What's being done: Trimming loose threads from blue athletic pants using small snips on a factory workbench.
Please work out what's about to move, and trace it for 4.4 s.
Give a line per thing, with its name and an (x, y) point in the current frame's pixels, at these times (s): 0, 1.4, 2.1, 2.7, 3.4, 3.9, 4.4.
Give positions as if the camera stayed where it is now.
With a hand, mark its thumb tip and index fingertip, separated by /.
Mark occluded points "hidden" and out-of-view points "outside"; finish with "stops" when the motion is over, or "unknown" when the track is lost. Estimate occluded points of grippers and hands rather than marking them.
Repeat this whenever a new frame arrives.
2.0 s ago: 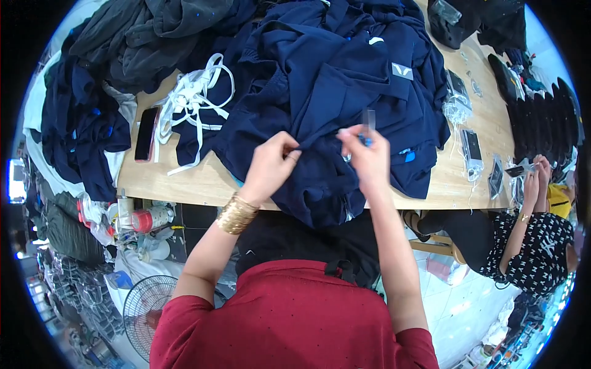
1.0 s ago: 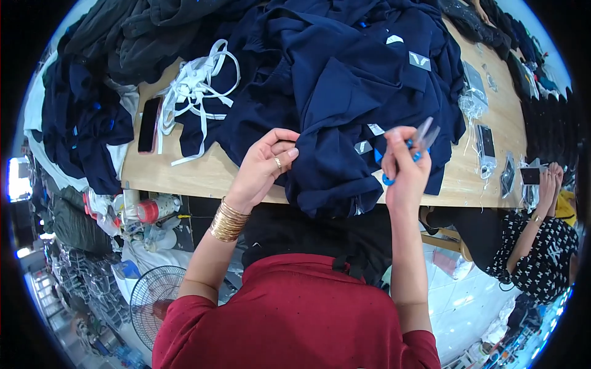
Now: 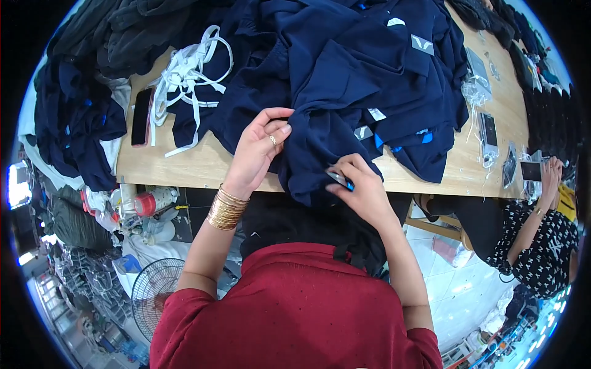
blue-handled thread snips: (344, 181) (423, 202) (384, 210) (413, 206) (431, 215) (425, 196) (388, 81)
navy athletic pants: (319, 120) (327, 126) (331, 127) (331, 126) (329, 127) (318, 122) (320, 96)
left hand: (288, 126)/(290, 111) (358, 192)/(357, 193) (361, 196)/(361, 193) (359, 195)/(358, 191) (357, 189)/(357, 193) (294, 203)/(299, 196) (348, 80)/(348, 70)
right hand: (338, 183)/(338, 170) (389, 195)/(395, 188) (368, 212)/(385, 197) (385, 203)/(404, 184) (408, 190)/(414, 190) (415, 183)/(414, 172) (389, 83)/(390, 76)

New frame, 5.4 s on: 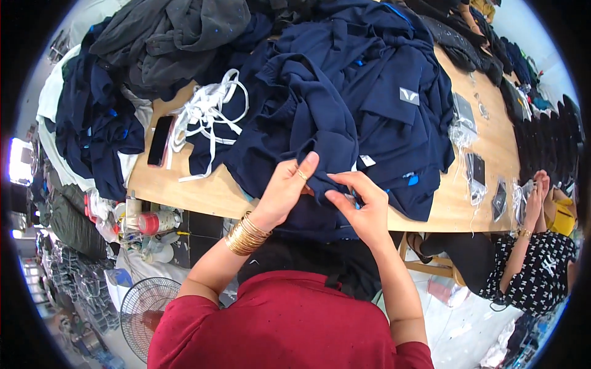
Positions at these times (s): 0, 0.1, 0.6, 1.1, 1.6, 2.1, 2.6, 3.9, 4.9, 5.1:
blue-handled thread snips: (356, 199) (371, 188) (374, 201) (333, 217) (338, 213) (372, 225) (381, 224) (368, 217) (401, 222) (391, 222)
navy athletic pants: (305, 138) (304, 141) (304, 145) (323, 146) (317, 137) (320, 150) (322, 147) (319, 149) stops
left hand: (310, 151)/(312, 182) (302, 152)/(301, 185) (294, 157)/(314, 172) (312, 177)/(317, 195) (318, 184)/(327, 192) (336, 192)/(346, 200) (339, 193)/(348, 201) (338, 202)/(337, 202) (334, 202)/(335, 204) (332, 195)/(336, 201)
right hand: (332, 192)/(338, 174) (344, 185)/(346, 181) (351, 192)/(355, 180) (336, 211)/(334, 192) (345, 205)/(351, 194) (358, 213)/(366, 200) (361, 211)/(370, 197) (354, 219)/(368, 208) (378, 205)/(382, 202) (370, 213)/(388, 193)

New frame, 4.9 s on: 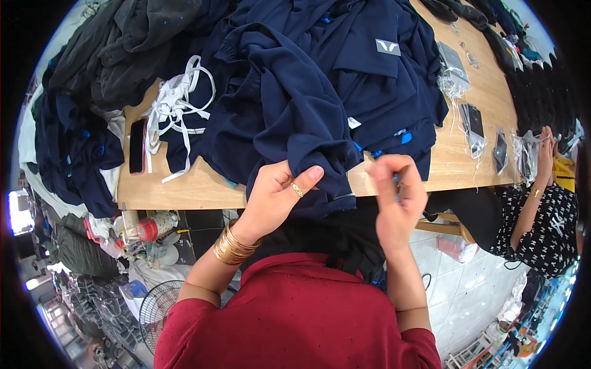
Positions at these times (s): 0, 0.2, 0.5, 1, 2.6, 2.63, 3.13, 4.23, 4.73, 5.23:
blue-handled thread snips: (397, 186) (386, 187) (370, 196) (380, 180) (374, 184) (375, 185) (367, 184) (353, 181) (354, 181) (379, 171)
left hand: (317, 173)/(320, 175) (314, 165)/(320, 171) (316, 169)/(323, 173) (315, 156)/(324, 169) (311, 154)/(320, 167) (309, 151)/(319, 162) (285, 145)/(307, 147) (321, 176)/(317, 152) (325, 175)/(319, 151) (323, 174)/(315, 145)
right hand: (368, 169)/(372, 165) (360, 179)/(378, 154) (330, 200)/(344, 160) (353, 183)/(367, 152) (349, 180)/(358, 160) (348, 181)/(357, 161) (339, 181)/(352, 157) (336, 185)/(351, 171) (339, 182)/(353, 172) (352, 177)/(368, 158)

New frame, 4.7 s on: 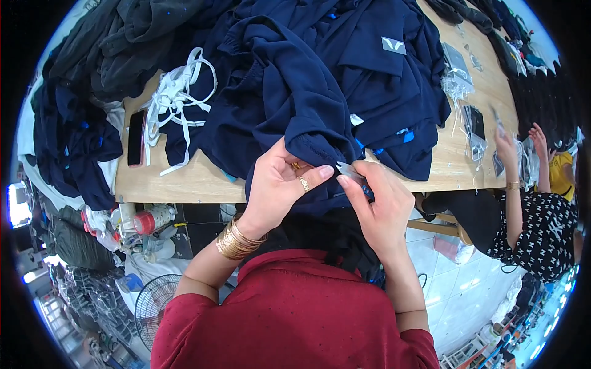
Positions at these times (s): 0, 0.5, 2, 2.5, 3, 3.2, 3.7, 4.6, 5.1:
blue-handled thread snips: (356, 178) (383, 169) (408, 173) (409, 175) (365, 183) (364, 179) (365, 176) (370, 173) (370, 174)
left hand: (328, 171)/(322, 147) (326, 171)/(319, 141) (330, 176)/(335, 167) (334, 176)/(339, 169) (336, 174)/(341, 165) (337, 177)/(343, 167) (337, 179)/(343, 167) (330, 173)/(337, 165) (330, 175)/(337, 166)
right hand: (342, 179)/(356, 169) (356, 174)/(372, 156) (379, 160)/(379, 157) (384, 162)/(385, 159) (345, 184)/(363, 162) (344, 181)/(362, 164) (348, 178)/(358, 168) (350, 177)/(367, 162) (350, 178)/(368, 162)

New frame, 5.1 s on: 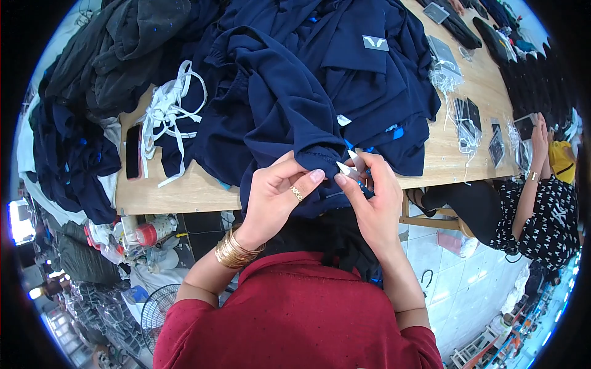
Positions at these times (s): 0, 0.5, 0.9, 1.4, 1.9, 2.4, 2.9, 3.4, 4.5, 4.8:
blue-handled thread snips: (356, 173) (355, 173) (354, 176) (350, 175) (350, 173) (352, 173) (338, 138) (362, 142) (349, 159) (369, 162)
navy athletic pants: (284, 118) (284, 117) (284, 117) (284, 118) (283, 117) (285, 122) (279, 103) (279, 120) (260, 132) (269, 120)
left hand: (316, 176)/(323, 166) (317, 173)/(324, 166) (317, 172)/(324, 166) (321, 176)/(328, 166) (320, 176)/(327, 166) (295, 169)/(300, 169) (229, 153)/(240, 137) (206, 147)/(218, 143) (279, 161)/(316, 174) (266, 145)/(301, 140)
right hand: (337, 177)/(354, 161) (335, 179)/(351, 162) (338, 182)/(353, 168) (334, 180)/(350, 171) (336, 177)/(349, 172) (331, 171)/(341, 149) (321, 146)/(325, 139) (332, 145)/(336, 147) (342, 131)/(335, 138) (374, 134)/(361, 139)

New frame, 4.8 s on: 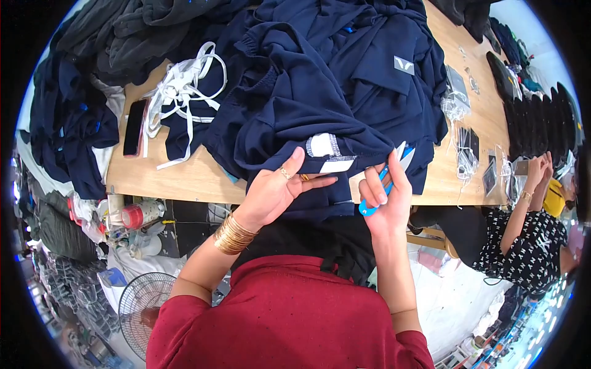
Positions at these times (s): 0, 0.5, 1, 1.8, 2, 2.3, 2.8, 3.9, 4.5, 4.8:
blue-handled thread snips: (388, 177) (385, 188) (374, 197) (376, 200) (366, 200) (372, 192) (365, 193) (354, 191) (368, 185) (359, 169)
navy athletic pants: (300, 120) (299, 121) (297, 119) (302, 119) (296, 118) (295, 117) (291, 117) (294, 121) (290, 115) (280, 116)
left hand: (295, 145)/(328, 146) (287, 144)/(324, 144) (296, 146)/(324, 146) (333, 177)/(334, 170) (327, 176)/(325, 173) (323, 177)/(322, 165) (319, 175)/(321, 159) (326, 181)/(326, 169) (326, 177)/(327, 171) (318, 169)/(321, 163)
right hand: (396, 152)/(384, 155) (393, 166)/(383, 163) (383, 171)/(373, 172) (348, 206)/(367, 181) (342, 213)/(364, 182) (343, 183)/(346, 165) (342, 202)/(359, 171) (339, 195)/(356, 184) (346, 185)/(362, 166) (336, 171)/(340, 166)

